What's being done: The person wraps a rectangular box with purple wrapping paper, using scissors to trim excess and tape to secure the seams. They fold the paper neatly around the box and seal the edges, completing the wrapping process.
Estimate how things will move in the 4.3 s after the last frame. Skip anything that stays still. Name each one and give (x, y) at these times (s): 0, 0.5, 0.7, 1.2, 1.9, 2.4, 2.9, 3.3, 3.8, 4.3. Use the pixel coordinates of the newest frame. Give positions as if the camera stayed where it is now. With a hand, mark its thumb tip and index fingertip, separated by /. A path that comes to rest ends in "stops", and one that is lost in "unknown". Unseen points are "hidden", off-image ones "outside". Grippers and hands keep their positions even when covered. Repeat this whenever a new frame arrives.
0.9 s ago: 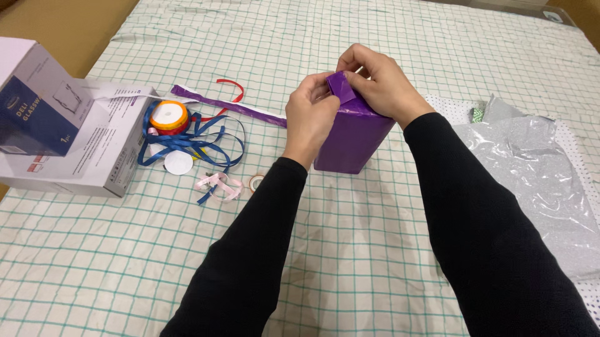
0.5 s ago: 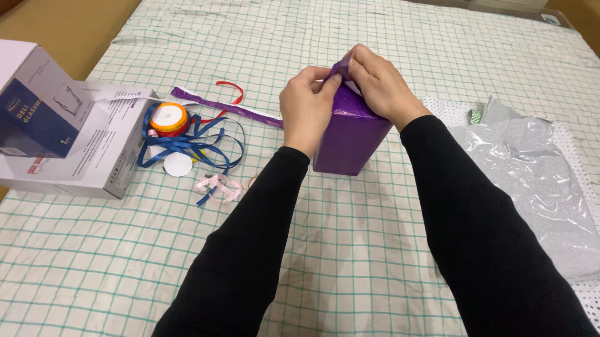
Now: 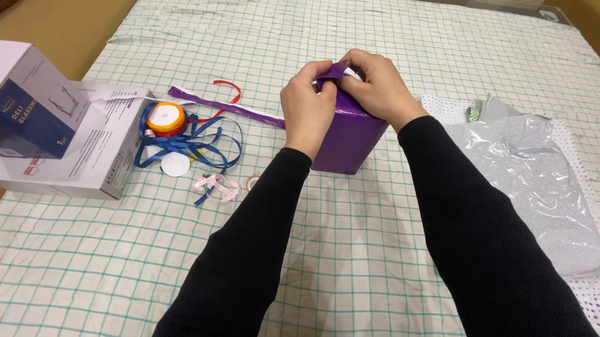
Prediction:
left hand: (329, 77)/(330, 60) (325, 62)/(327, 72) (331, 61)/(332, 78) (337, 63)/(338, 67) (332, 77)/(330, 70) (334, 82)/(321, 63) (335, 81)/(333, 83) (333, 83)/(335, 78) (329, 87)/(338, 84) (325, 89)/(329, 77)
right hand: (341, 79)/(342, 76) (344, 78)/(341, 74) (345, 77)/(342, 74) (348, 70)/(352, 50) (347, 70)/(351, 66) (344, 76)/(336, 69) (339, 75)/(337, 76) (345, 75)/(345, 75) (366, 79)/(354, 74) (358, 78)/(351, 73)

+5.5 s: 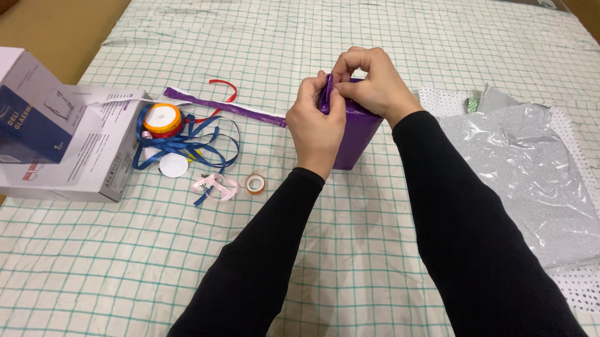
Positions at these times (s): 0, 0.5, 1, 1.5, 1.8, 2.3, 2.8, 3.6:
left hand: (336, 89)/(326, 79) (339, 96)/(333, 81) (335, 97)/(338, 89) (331, 89)/(336, 89) (330, 96)/(336, 88) (334, 84)/(332, 91) (346, 103)/(336, 106) (343, 122)/(348, 97)
right hand: (337, 88)/(340, 88) (355, 70)/(350, 53) (353, 55)/(352, 43) (395, 68)/(381, 64) (383, 79)/(372, 78) (370, 96)/(365, 85) (368, 99)/(365, 94) (363, 112)/(354, 92)

